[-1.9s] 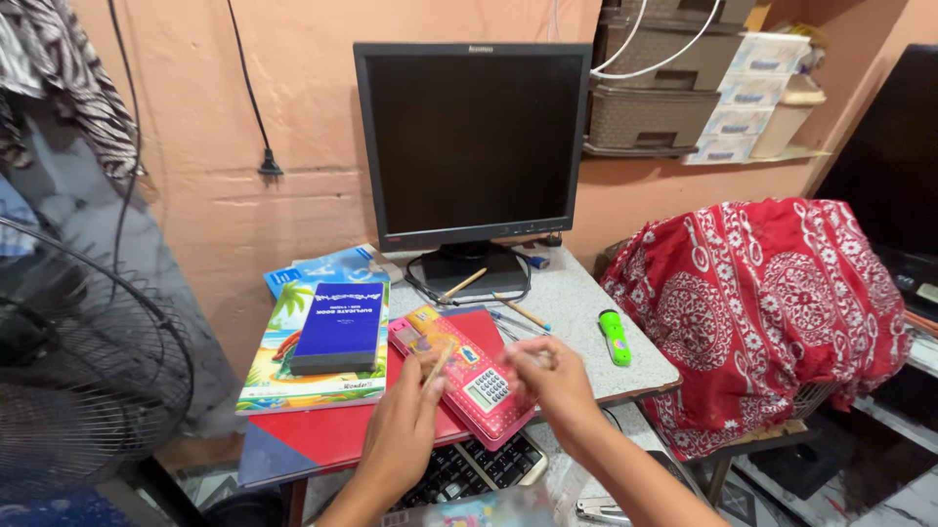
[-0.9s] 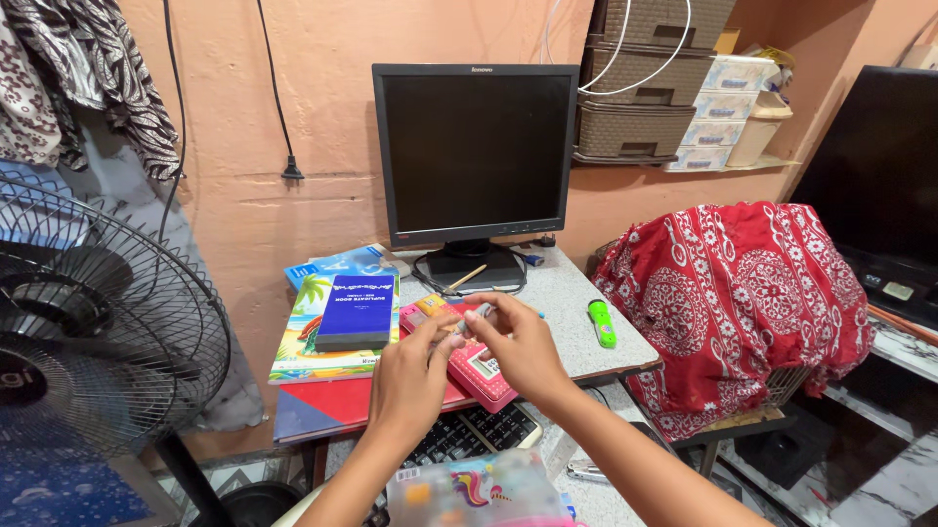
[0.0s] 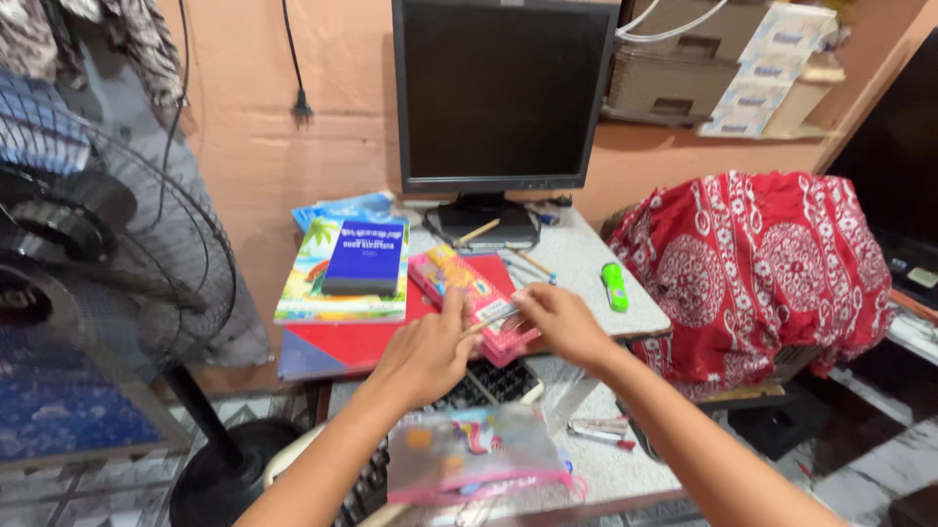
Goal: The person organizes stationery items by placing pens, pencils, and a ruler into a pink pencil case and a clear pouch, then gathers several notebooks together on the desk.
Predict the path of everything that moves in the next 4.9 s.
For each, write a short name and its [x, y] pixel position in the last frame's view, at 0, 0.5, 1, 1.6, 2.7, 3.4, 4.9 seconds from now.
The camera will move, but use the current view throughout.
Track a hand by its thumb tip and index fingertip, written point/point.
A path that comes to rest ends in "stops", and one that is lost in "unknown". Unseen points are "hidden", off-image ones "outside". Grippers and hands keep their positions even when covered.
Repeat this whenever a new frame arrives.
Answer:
clear unicorn zip pouch: [473, 451] [486, 428] [461, 417] [460, 423] hidden hidden [469, 434]
tan pen: [487, 321] [533, 341] [469, 393] hidden hidden hidden hidden
clear pen with black cap: [525, 277] [525, 277] [525, 277] [525, 277] [525, 277] [525, 277] [486, 219]
left hand: [473, 339]/[456, 311] [466, 393]/[475, 386] [440, 355]/[454, 352] [455, 365]/[457, 315] [471, 264]/[463, 246] [461, 236]/[460, 228] [435, 246]/[445, 248]
right hand: [521, 293]/[517, 310] [596, 321]/[580, 331] [492, 401]/[501, 391] [514, 382]/[504, 370] [543, 281]/[550, 263] [540, 282]/[552, 259] [500, 198]/[488, 198]

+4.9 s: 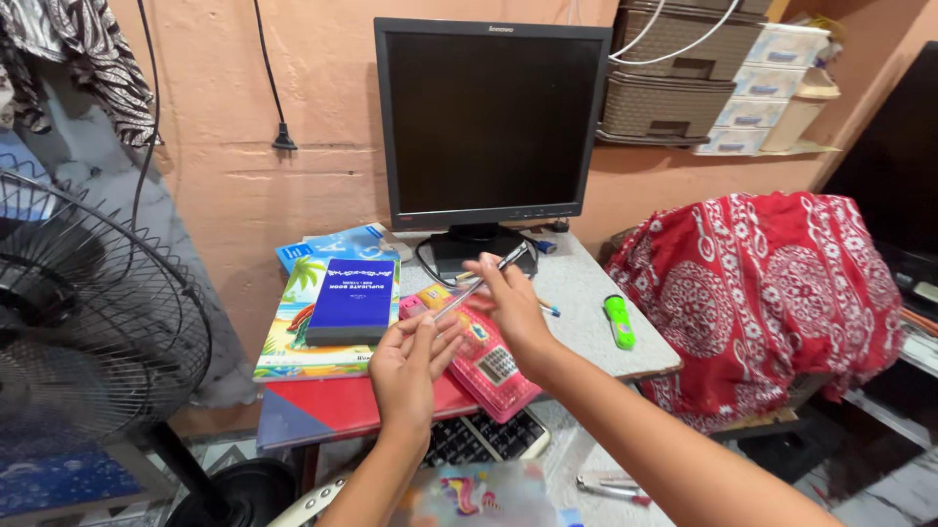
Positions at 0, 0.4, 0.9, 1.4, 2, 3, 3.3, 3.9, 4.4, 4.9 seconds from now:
clear unicorn zip pouch: [476, 498] [476, 498] [488, 503] [451, 492] [463, 458] [473, 467] [471, 467] [471, 467] hidden hidden
clear pen with black cap: [476, 284] [507, 342] [534, 435] hidden hidden hidden hidden hidden hidden hidden
left hand: [422, 319]/[433, 318] [444, 478]/[436, 442] [450, 504]/[462, 492] [410, 507]/[445, 450] [427, 451]/[427, 464] [412, 474]/[429, 452] [423, 402]/[438, 389] [479, 317]/[476, 316] [488, 325]/[483, 310] [486, 323]/[484, 311]
right hand: [490, 262]/[477, 259] [497, 328]/[492, 325] [532, 446]/[558, 378] [490, 526]/[460, 501] [541, 454]/[548, 445] [565, 435]/[558, 420] [566, 394]/[553, 375] [536, 334]/[539, 322] [539, 324]/[548, 326] [530, 323]/[538, 301]

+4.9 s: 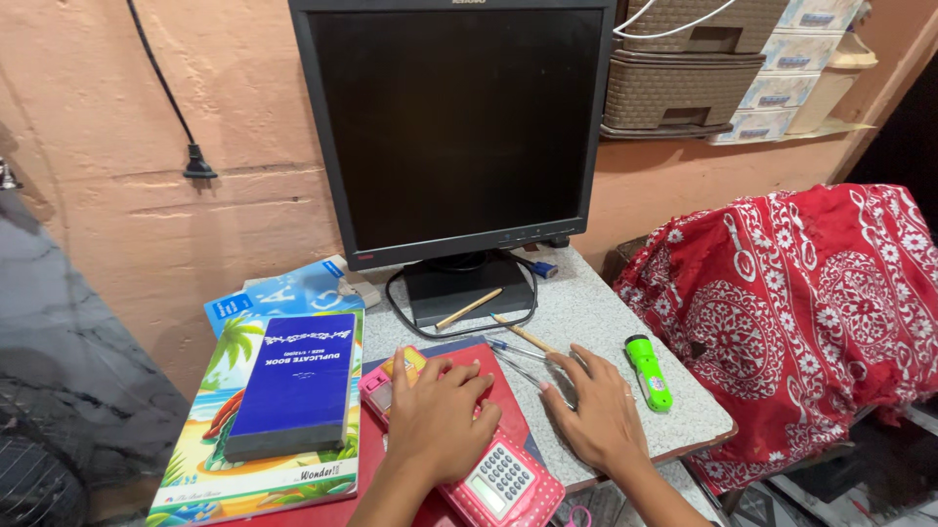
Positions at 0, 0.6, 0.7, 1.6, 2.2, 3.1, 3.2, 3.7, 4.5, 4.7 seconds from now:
clear pen with blue cap: [517, 351] [517, 351] [517, 351] [517, 351] [521, 359] [532, 337] [529, 338] [554, 346] [639, 371] [636, 422]
tan pen without cap: [469, 307] [469, 307] [469, 307] [469, 307] [479, 303] [489, 314] stops
left hand: [489, 404]/[486, 376] [493, 408]/[487, 394] [491, 397]/[481, 388] [506, 386]/[470, 359] [462, 323]/[464, 323] [460, 324]/[464, 329] [459, 328]/[464, 330] [503, 422]/[478, 380] outside/[442, 489] outside
right hand: [547, 387]/[556, 354] [553, 376]/[564, 374] [550, 377]/[563, 374] [549, 375]/[558, 369] [549, 377]/[556, 374] [563, 359]/[575, 368] [564, 357]/[575, 366] [589, 363]/[587, 345] [681, 417]/[652, 412] [676, 472]/[647, 476]

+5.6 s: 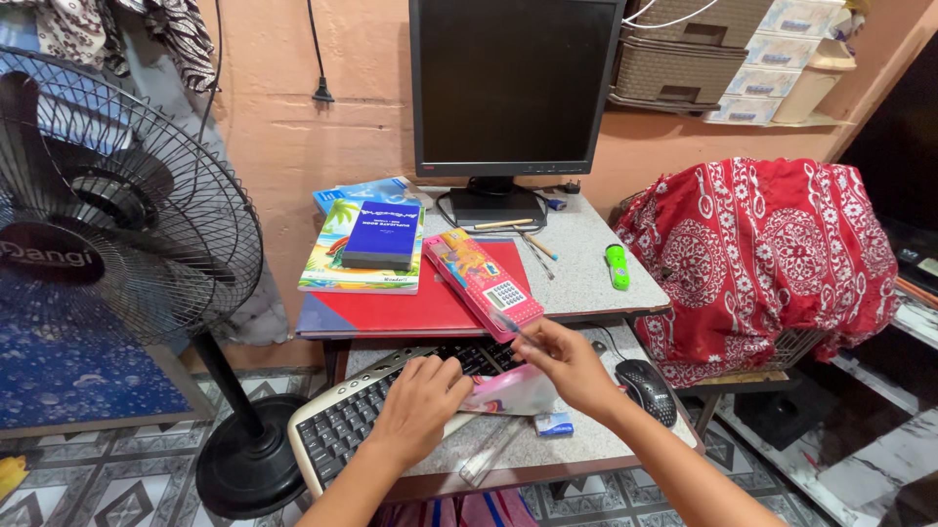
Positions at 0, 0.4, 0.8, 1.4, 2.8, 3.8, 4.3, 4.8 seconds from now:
clear unicorn zip pouch: [506, 392] [499, 415] [487, 406] [474, 392] [456, 374] [475, 371] stops
left hand: [453, 400]/[461, 391] [445, 418]/[440, 414] [456, 409]/[431, 396] [443, 395]/[433, 358] [523, 385]/[529, 354] [496, 252]/[490, 254] [495, 251]/[490, 252] [461, 250]/[461, 236]
right hand: [522, 349]/[517, 344] [512, 361]/[509, 359] [501, 366]/[508, 363] [506, 412]/[511, 393] [543, 374]/[549, 367] [543, 260]/[546, 245] [535, 257]/[540, 250] [520, 254]/[525, 248]

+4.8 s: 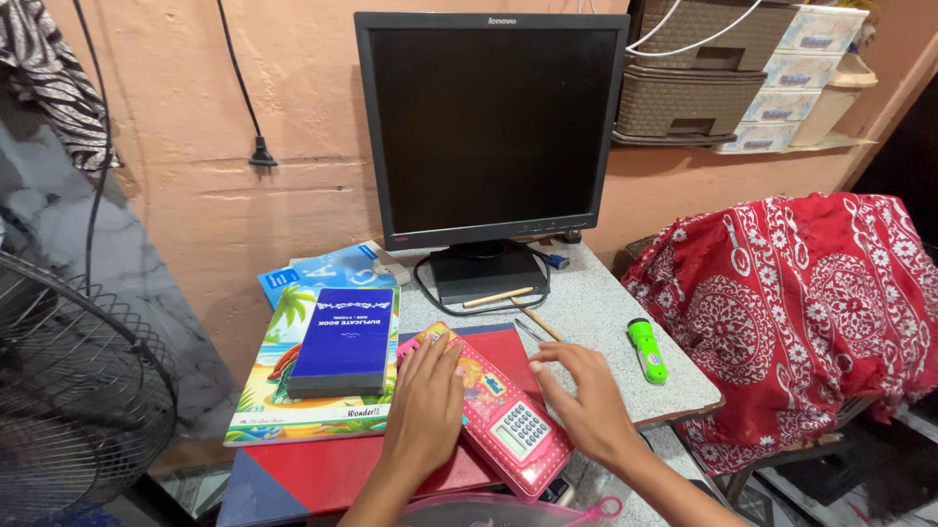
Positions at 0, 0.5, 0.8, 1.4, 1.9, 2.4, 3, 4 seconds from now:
pink pencil case with calculator: [484, 405] [525, 368] [539, 363] [446, 393] [476, 387] [488, 383] [478, 382] [460, 357]
dark blue duplicate book: [344, 341] [344, 341] [344, 341] [344, 341] [344, 341] [345, 331] [352, 363] [350, 385]
tropical beach cover notebook: [317, 366] [317, 366] [317, 366] [317, 366] [317, 366] [312, 361] [332, 392] [339, 398]
left hand: [456, 373]/[454, 348] [406, 408]/[386, 358] [403, 411]/[384, 362] [431, 373]/[443, 390] [418, 379]/[431, 380] [384, 332]/[343, 296] [395, 365]/[337, 328] [330, 320]/[308, 287]
right hand: [535, 374]/[539, 358] [517, 392]/[539, 381] [546, 369]/[538, 381] [446, 451]/[487, 372] [476, 433]/[510, 356] [447, 349]/[470, 305] [425, 356]/[442, 306] [423, 355]/[427, 316]

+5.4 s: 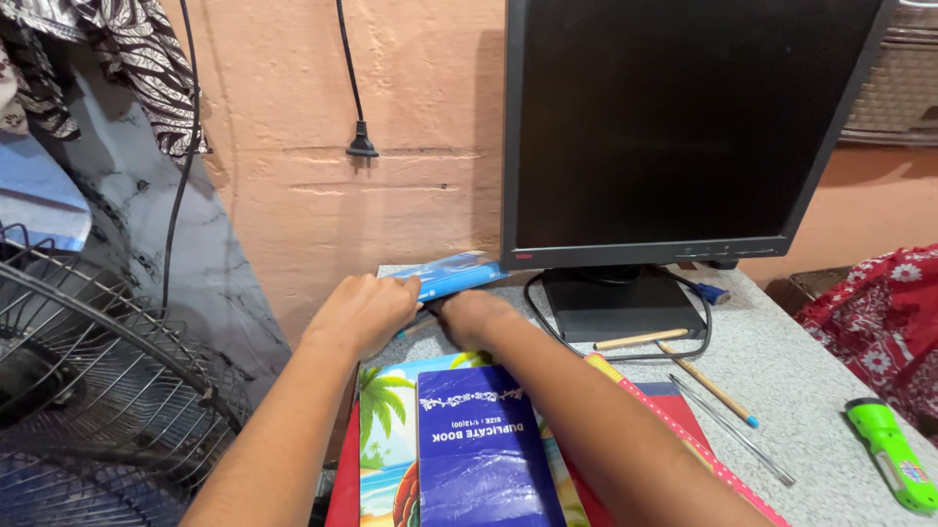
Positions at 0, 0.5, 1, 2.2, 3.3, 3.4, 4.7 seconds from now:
pink pencil case with calculator: [674, 439] [674, 439] [674, 439] [665, 489] [638, 502] [638, 502] [621, 473]
dark blue duplicate book: [481, 457] [481, 457] [481, 457] [481, 457] [488, 454] [488, 458] [461, 284]
light blue geometry box: [444, 278] [433, 298] [435, 298] [446, 314] stops
tan pen with blue cap: hidden [508, 338] [508, 303] [847, 465] outside stops
left hand: [415, 305]/[401, 294] [422, 349]/[419, 338] [402, 330]/[424, 313] [709, 493]/[688, 472] [515, 470]/[433, 404] [515, 485]/[418, 423] [462, 272]/[449, 265]
right hand: [445, 320]/[430, 309] [531, 347]/[538, 339] [532, 319]/[527, 307] [867, 457]/[836, 411] outside/[761, 493] outside/[733, 476] outside/[674, 453]

